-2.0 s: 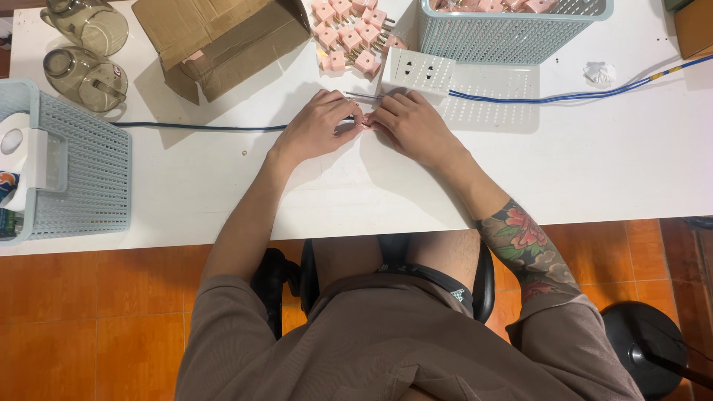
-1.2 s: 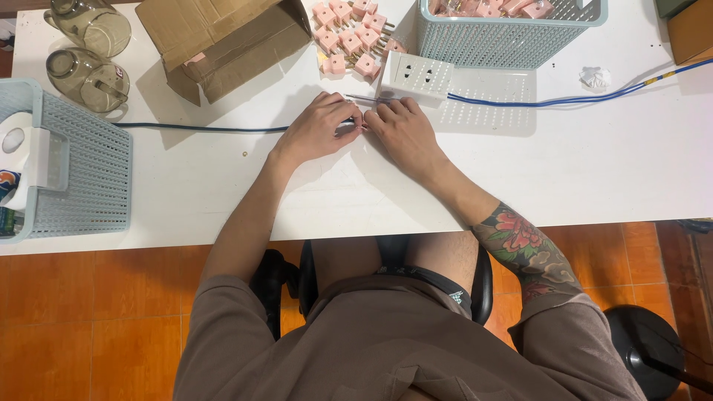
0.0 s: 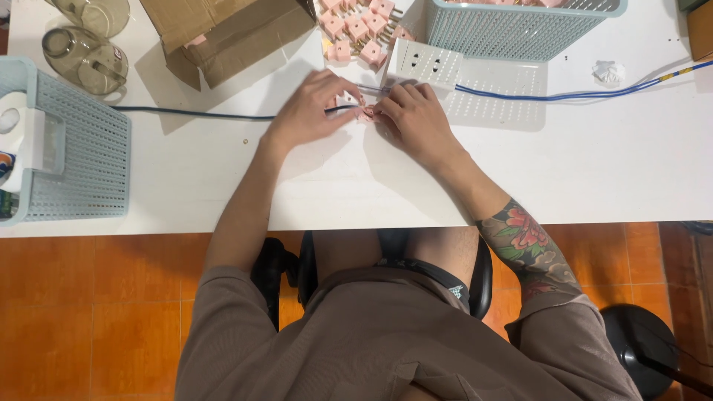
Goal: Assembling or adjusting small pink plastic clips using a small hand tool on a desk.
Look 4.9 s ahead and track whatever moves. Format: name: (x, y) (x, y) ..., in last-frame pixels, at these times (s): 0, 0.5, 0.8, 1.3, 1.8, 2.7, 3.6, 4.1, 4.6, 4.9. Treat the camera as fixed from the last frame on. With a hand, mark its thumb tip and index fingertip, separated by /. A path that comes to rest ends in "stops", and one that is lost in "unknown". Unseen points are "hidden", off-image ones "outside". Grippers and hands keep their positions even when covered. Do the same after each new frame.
small pink clamp strip: hidden (360, 98) (360, 98) (360, 98) (360, 98) hidden (377, 111) stops
left hand: (363, 113)/(358, 100) (326, 89)/(330, 84) (333, 91)/(335, 82) (357, 88)/(357, 85) (348, 78)/(341, 90) (346, 78)/(344, 86) (369, 137)/(368, 109) (369, 128)/(365, 112) (364, 122)/(361, 112) (364, 122)/(361, 113)
right hand: (375, 117)/(379, 112) (378, 116)/(383, 110) (386, 108)/(379, 97) (381, 110)/(380, 96) (383, 100)/(363, 88) (368, 92)/(367, 96) (370, 122)/(382, 106) stops

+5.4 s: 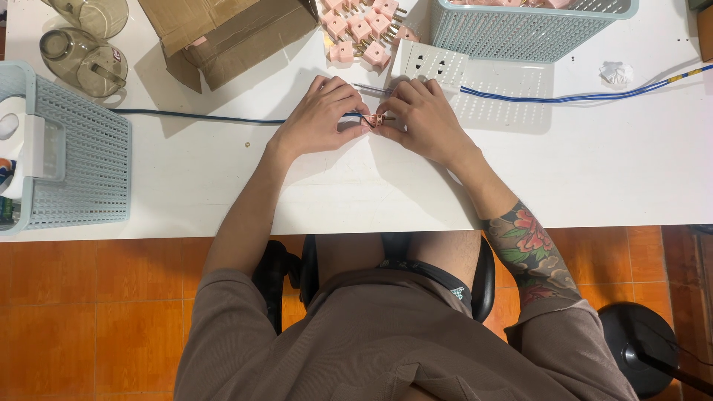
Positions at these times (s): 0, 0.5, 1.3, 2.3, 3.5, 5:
pink plug body with brass pins: (373, 120) (376, 115) (375, 110) (373, 106) (368, 104) (359, 100)
left hand: (366, 129)/(362, 116) (366, 125)/(364, 112) (363, 107)/(367, 94) (362, 102)/(362, 93) (376, 119)/(378, 101) (371, 114)/(373, 96)
right hand: (376, 128)/(383, 114) (375, 126)/(381, 108) (373, 123)/(375, 101) (375, 102)/(366, 95) (375, 103)/(382, 85) (380, 98)/(377, 79)

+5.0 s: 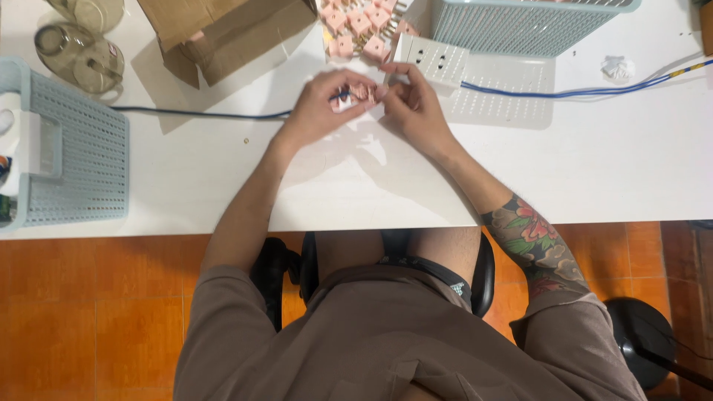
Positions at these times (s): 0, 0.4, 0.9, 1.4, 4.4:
pink plug body with brass pins: (359, 94) (333, 57) (336, 59) (338, 63) (351, 72)
left hand: (371, 108)/(373, 90) (340, 68)/(337, 50) (344, 70)/(341, 52) (345, 71)/(342, 54) (357, 84)/(354, 68)
right hand: (380, 91)/(377, 72) (371, 99)/(365, 91) (347, 96)/(347, 91) (333, 110)/(338, 100) unknown

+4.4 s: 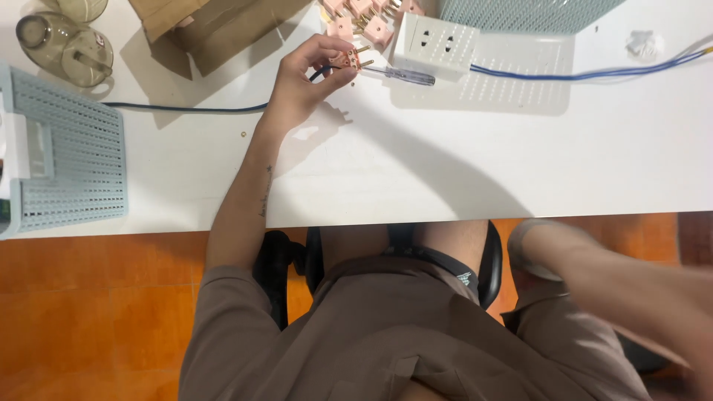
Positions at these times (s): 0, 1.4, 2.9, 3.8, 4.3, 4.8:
pink plug body with brass pins: (346, 59) (349, 58) (366, 77) (352, 58) stops
pink plug cover: hidden hidden (392, 40) (380, 102) stops
clear-handled screwdriver: (399, 75) (399, 75) (399, 75) (399, 75) (390, 69) (408, 63)
left hand: (354, 71)/(350, 54) (357, 68)/(355, 52) (359, 72)/(366, 52) stops

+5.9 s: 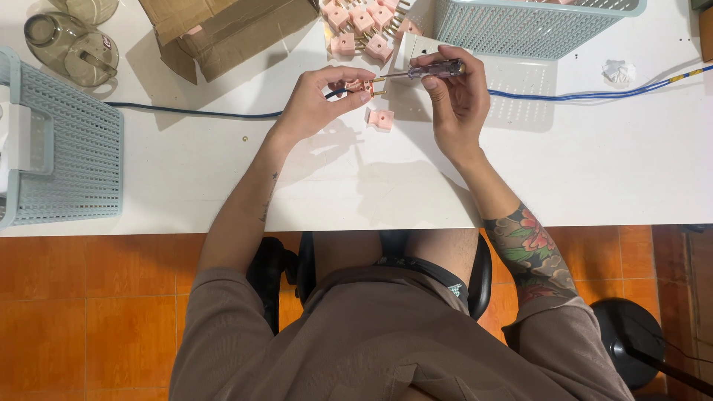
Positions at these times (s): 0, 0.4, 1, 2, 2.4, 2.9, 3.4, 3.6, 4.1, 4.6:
pink plug body with brass pins: (359, 87) (360, 89) (363, 94) (364, 94) (366, 94) (366, 96) (358, 86) (352, 72) (353, 74) (362, 100)
pink plug cover: (381, 119) (381, 119) (381, 119) (381, 119) (381, 119) (381, 119) (381, 119) (381, 119) (380, 116) (373, 99)
clear-handled screwdriver: (423, 70) (413, 81) (400, 93) (387, 96) (388, 96) (388, 99) (442, 68) (430, 86) (403, 119) (405, 116)
left hand: (369, 94)/(373, 80) (371, 96)/(375, 82) (373, 103)/(378, 87) (376, 103)/(381, 89) (377, 104)/(380, 91) (377, 106)/(382, 93) (368, 96)/(371, 84) (348, 73)/(359, 62) (342, 69)/(358, 66) (353, 92)/(368, 76)
right hand: (431, 76)/(442, 51) (418, 86)/(429, 65) (402, 98)/(408, 79) (392, 97)/(388, 82) (393, 96)/(390, 82) (398, 94)/(392, 83) (440, 79)/(452, 51) (411, 84)/(411, 68) (377, 123)/(383, 110) (377, 107)/(377, 87)

